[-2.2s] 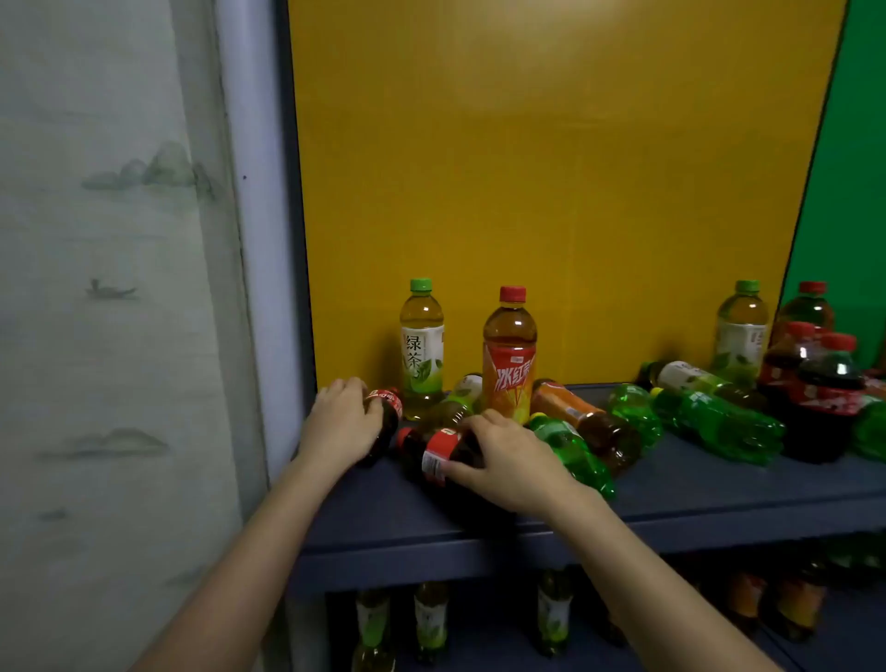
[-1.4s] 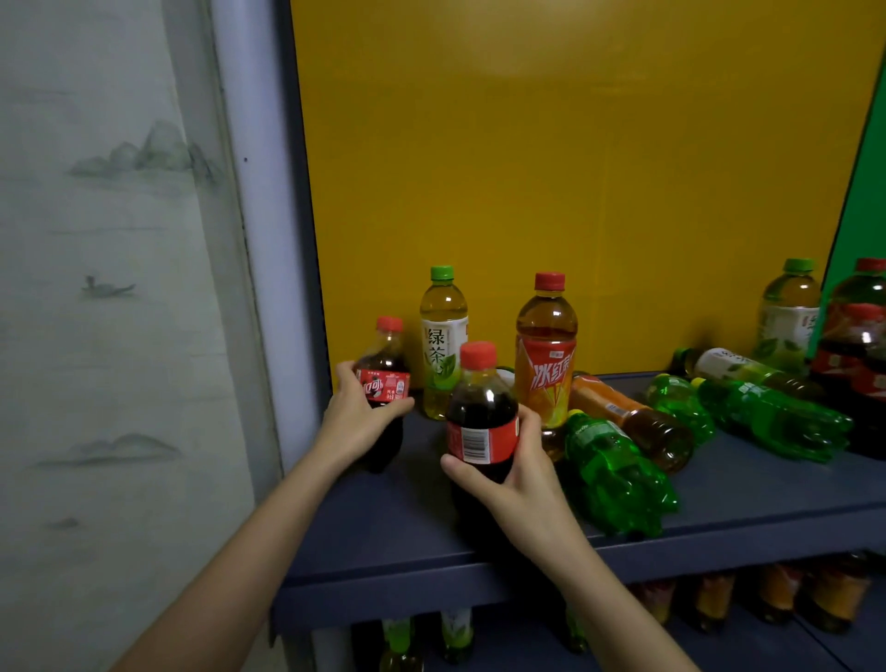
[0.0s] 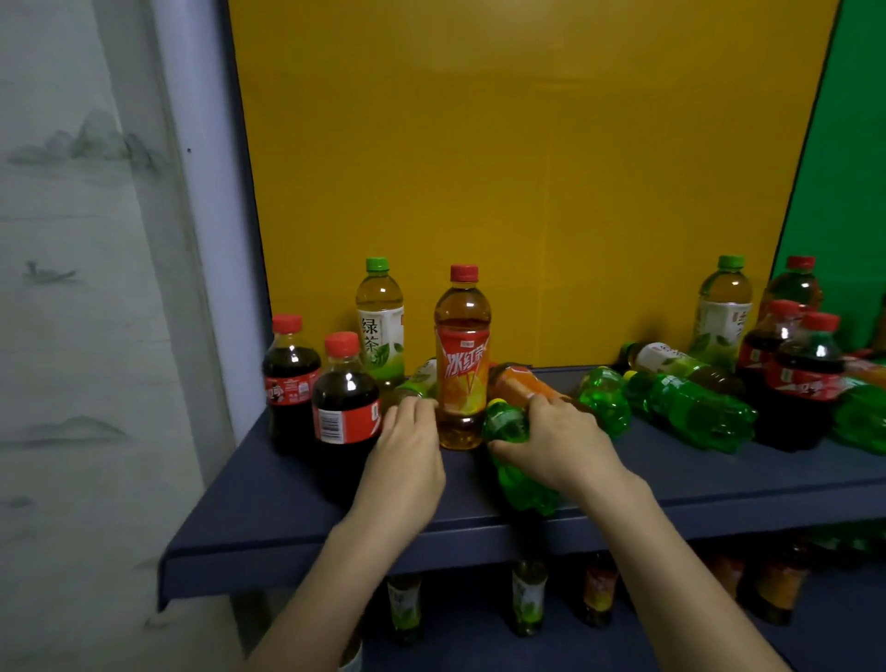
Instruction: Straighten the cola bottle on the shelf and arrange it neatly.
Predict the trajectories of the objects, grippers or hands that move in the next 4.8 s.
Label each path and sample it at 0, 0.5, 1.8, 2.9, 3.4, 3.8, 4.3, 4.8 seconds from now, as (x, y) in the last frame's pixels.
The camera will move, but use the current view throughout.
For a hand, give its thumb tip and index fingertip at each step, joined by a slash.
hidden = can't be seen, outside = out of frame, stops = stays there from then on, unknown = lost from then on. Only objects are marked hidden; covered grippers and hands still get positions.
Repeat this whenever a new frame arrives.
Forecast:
green tea bottle: (413, 388) (420, 383) (423, 360) (413, 368) stops
green Sprite bottle: (518, 454) (532, 452) (528, 406) (519, 402) stops
iced tea bottle with red cap: (533, 389) (533, 389) (533, 389) (533, 389) (533, 389) (547, 407) (556, 387) (568, 358)
green Sprite bottle: (605, 399) (605, 399) (605, 399) (605, 399) (605, 399) (596, 403) (598, 393) (646, 370)
left hand: (435, 424)/(441, 393) (425, 401)/(403, 383) (432, 389)/(373, 364) (480, 428)/(479, 408) (606, 380)/(573, 361) (574, 384)/(501, 375) (579, 378)/(518, 368) (604, 382)/(535, 342)
right hand: (484, 435)/(528, 398) (494, 441)/(531, 424) (506, 423)/(552, 369) (574, 424)/(566, 397) (627, 365)/(628, 361) (590, 371)/(610, 364) (589, 382)/(606, 365) (626, 394)/(661, 342)

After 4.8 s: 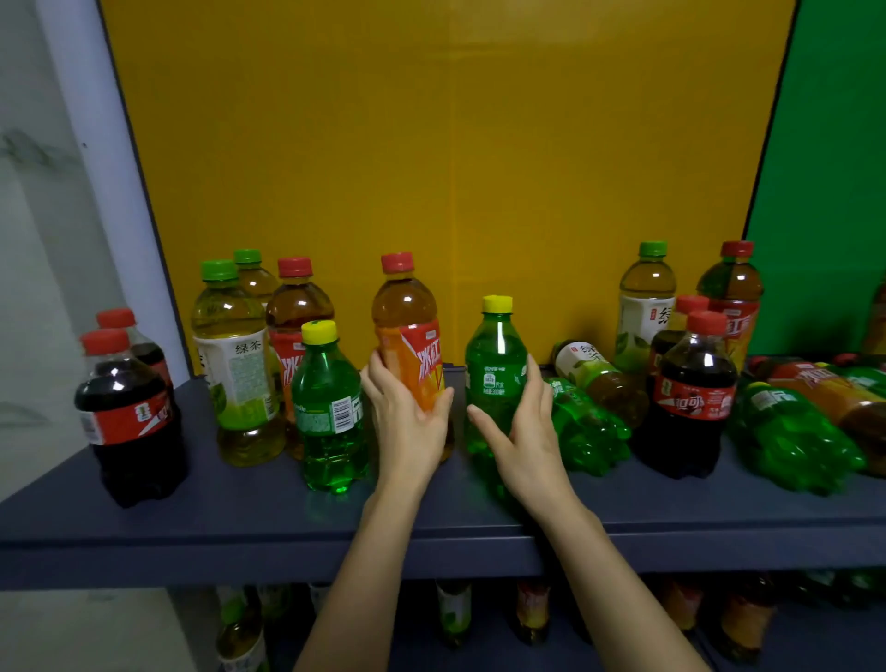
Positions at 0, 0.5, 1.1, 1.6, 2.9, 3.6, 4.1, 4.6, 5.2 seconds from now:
green Sprite bottle: (584, 425) (584, 425) (584, 425) (573, 424) (546, 389) (520, 404) stops
green tea bottle: (598, 378) (598, 378) (598, 378) (598, 363) (581, 342) (587, 348) stops
green Sprite bottle: (792, 436) (792, 436) (792, 436) (792, 436) (792, 436) (792, 436) (786, 430) (813, 384) (794, 388)
iced tea bottle with red cap: (828, 399) (828, 399) (828, 399) (828, 399) (828, 399) (828, 399) (850, 418) (837, 389) (840, 353)
left hand: (453, 388)/(377, 342) (454, 404)/(384, 358) (584, 394)/(554, 374) (597, 394)/(525, 395) (590, 418)/(518, 366) (852, 410)/(825, 412) (832, 427)/(751, 413) (853, 399)/(766, 366) (840, 418)/(757, 368)
right hand: (466, 403)/(524, 344) (459, 411)/(511, 352) (591, 357)/(575, 340) (595, 366)/(599, 362) (555, 387)/(593, 342) (869, 405)/(848, 390) (814, 403)/(822, 387) (823, 400)/(838, 378) (810, 392)/(836, 349)

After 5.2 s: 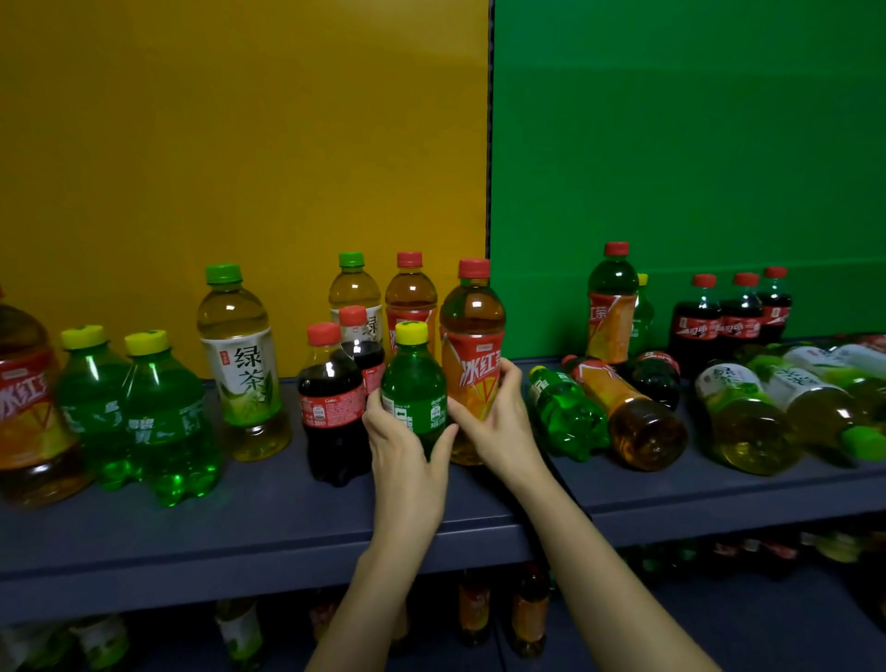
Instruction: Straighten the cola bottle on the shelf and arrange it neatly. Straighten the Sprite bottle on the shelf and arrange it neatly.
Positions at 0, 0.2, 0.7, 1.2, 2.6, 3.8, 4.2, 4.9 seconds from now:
green Sprite bottle: (568, 412) (568, 412) (568, 412) (569, 417) (558, 366) (583, 371) stops
iced tea bottle with red cap: (624, 410) (624, 410) (624, 410) (619, 409) (637, 362) stops
small cola bottle: (653, 377) (653, 377) (653, 377) (653, 377) (653, 377) (667, 370) (664, 373) (668, 355)
green tea bottle: (743, 416) (743, 416) (743, 416) (743, 416) (743, 416) (731, 422) (732, 420) (766, 383)
left hand: (454, 426)/(382, 379) (451, 428)/(378, 380) (497, 404)/(480, 367) (584, 369)/(522, 371) (585, 386)/(526, 347) (700, 376)/(653, 378) (693, 366)/(652, 380) (702, 362)/(635, 349)
right hand: (443, 401)/(486, 356) (440, 403)/(480, 353) (559, 365)/(557, 343) (591, 390)/(617, 375) (601, 405)/(645, 360) (699, 391)/(703, 386) (709, 393)/(731, 362) (758, 367)/(772, 339)

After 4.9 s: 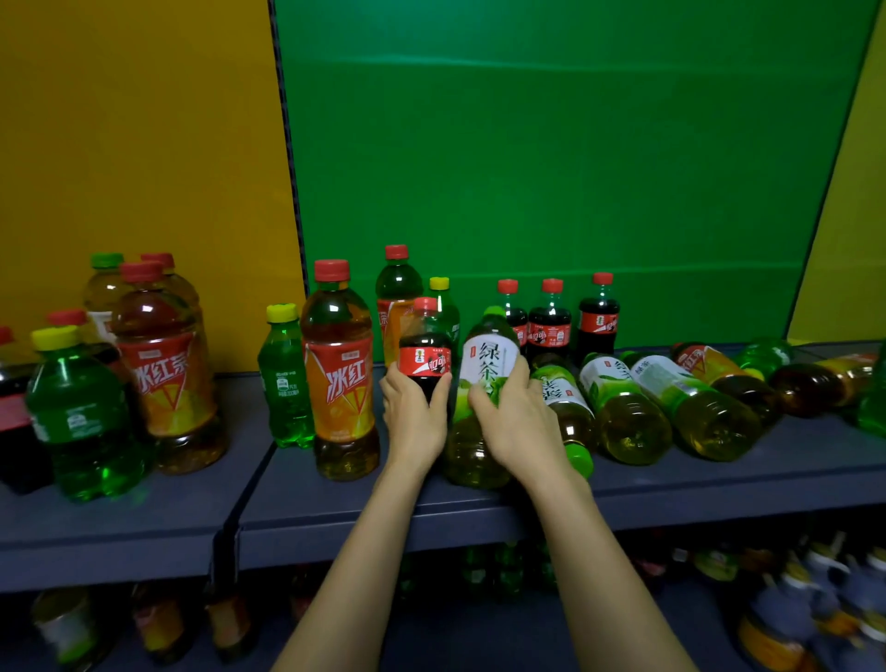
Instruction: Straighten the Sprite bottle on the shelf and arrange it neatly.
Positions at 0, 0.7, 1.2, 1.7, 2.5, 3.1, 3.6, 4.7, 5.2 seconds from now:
green tea bottle: (485, 395) (479, 362) stops
green tea bottle: (562, 407) (562, 407) (562, 407) (556, 404) (572, 365) (555, 334) (550, 334) (566, 332) (566, 332)
green tea bottle: (624, 406) (624, 406) (624, 406) (620, 408) (623, 385) (635, 352) (629, 352) stops
green tea bottle: (691, 403) (691, 403) (691, 403) (691, 403) (691, 403) (691, 403) (691, 403) (695, 401) (664, 402)
iced tea bottle with red cap: (725, 380) (725, 380) (725, 380) (725, 380) (725, 380) (725, 380) (725, 380) (726, 389) (706, 392)
left hand: (446, 371)/(394, 356) (436, 389)/(387, 359) (495, 416)/(491, 390) (594, 430)/(537, 383) (626, 371)/(565, 335) (590, 300)/(534, 271) (583, 296)/(532, 273) (726, 370)/(675, 359) (704, 385)/(643, 386)
right hand: (473, 379)/(515, 349) (457, 394)/(505, 348) (557, 382)/(542, 359) (596, 368)/(624, 369) (610, 374)/(641, 338) (608, 387)/(667, 326) (599, 390)/(659, 327) (739, 344)/(741, 352) (694, 373)/(700, 367)

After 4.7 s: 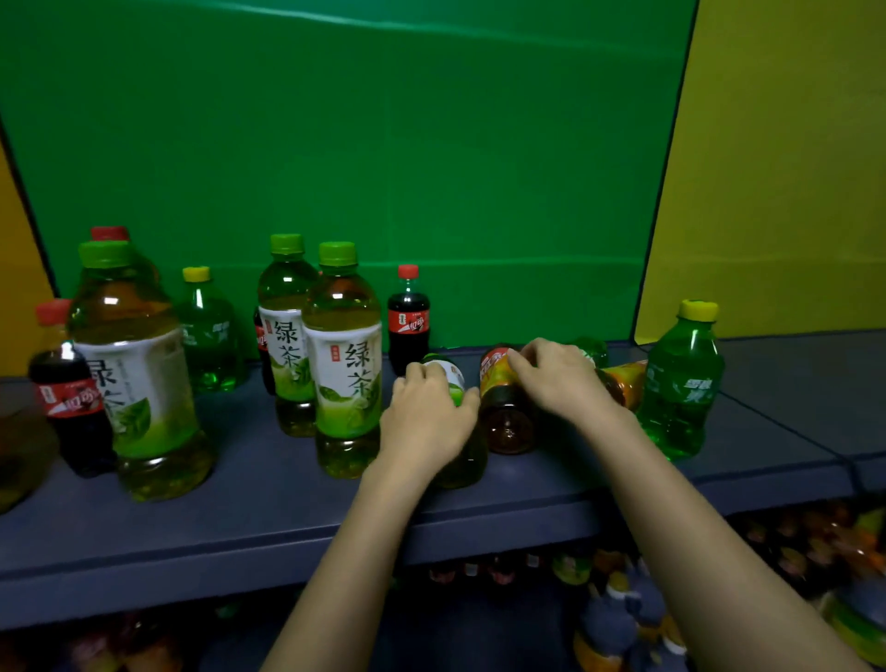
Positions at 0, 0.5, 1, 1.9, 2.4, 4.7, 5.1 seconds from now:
green tea bottle: (451, 416) (443, 414) (442, 366) (433, 333) stops
iced tea bottle with red cap: (507, 399) (501, 400) (510, 380) (503, 356) stops
green Sprite bottle: (590, 352) (590, 352) (590, 352) (590, 352) (590, 352) (556, 329) (561, 337)
iced tea bottle with red cap: (626, 385) (626, 385) (626, 385) (626, 385) (626, 385) (631, 344) (698, 303)
left hand: (477, 381)/(441, 367) (477, 395)/(429, 395) (461, 363)/(407, 353) (457, 378)/(404, 336) (455, 389)/(418, 355) (582, 326)/(534, 304) (583, 323)/(543, 296)
right hand: (507, 349)/(525, 358) (473, 381)/(501, 372) (504, 372)/(522, 353) (482, 403)/(532, 337) (528, 414)/(538, 367) (636, 321)/(666, 290) (654, 316)/(706, 240)

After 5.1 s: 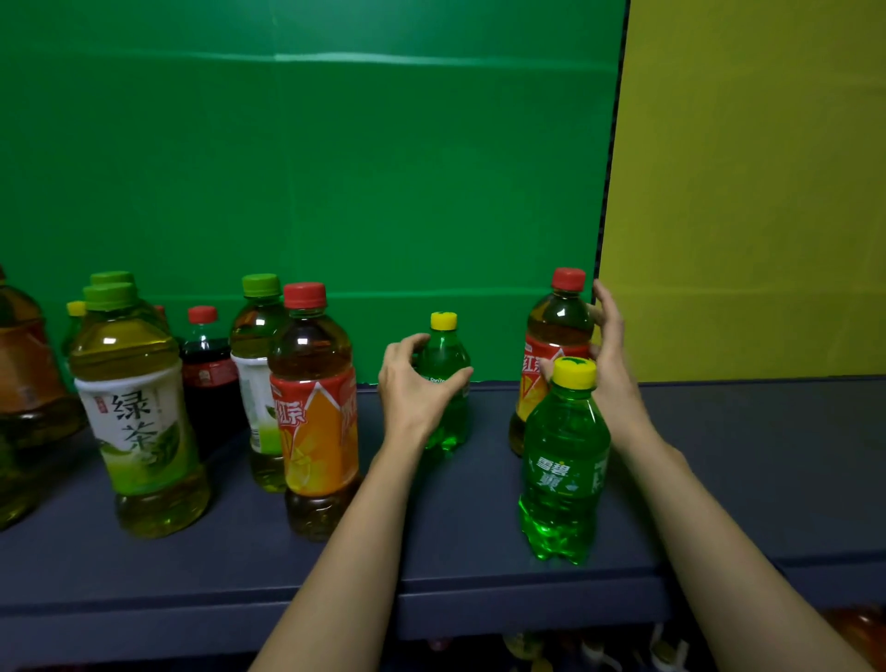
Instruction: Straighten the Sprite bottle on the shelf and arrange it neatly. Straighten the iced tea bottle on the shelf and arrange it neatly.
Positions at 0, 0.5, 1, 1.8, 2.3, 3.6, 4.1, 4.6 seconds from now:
iced tea bottle with red cap: (314, 413) (314, 413) (314, 413) (314, 413) (314, 413) (322, 409) (237, 470) hidden
green Sprite bottle: (444, 382) (446, 380) (450, 383) (450, 383) (446, 384) (426, 402) stops
iced tea bottle with red cap: (556, 353) (556, 349) (565, 353) (565, 353) (565, 353) (560, 370) (635, 419) outside
green Sprite bottle: (565, 461) (565, 461) (565, 461) (537, 439) (505, 417) (501, 415) (501, 415) hidden
left hand: (469, 367)/(429, 335) (473, 384)/(429, 338) (448, 390)/(435, 366) (436, 461)/(418, 417) (470, 406)/(424, 364) (376, 448)/(311, 416) (312, 508)/(247, 464) outside
right hand: (534, 364)/(589, 276) (542, 373)/(581, 301) (615, 389)/(601, 364) (512, 477)/(535, 399) (476, 451)/(512, 386) (522, 412)/(559, 368) (561, 433)/(598, 381) outside/(14, 539)

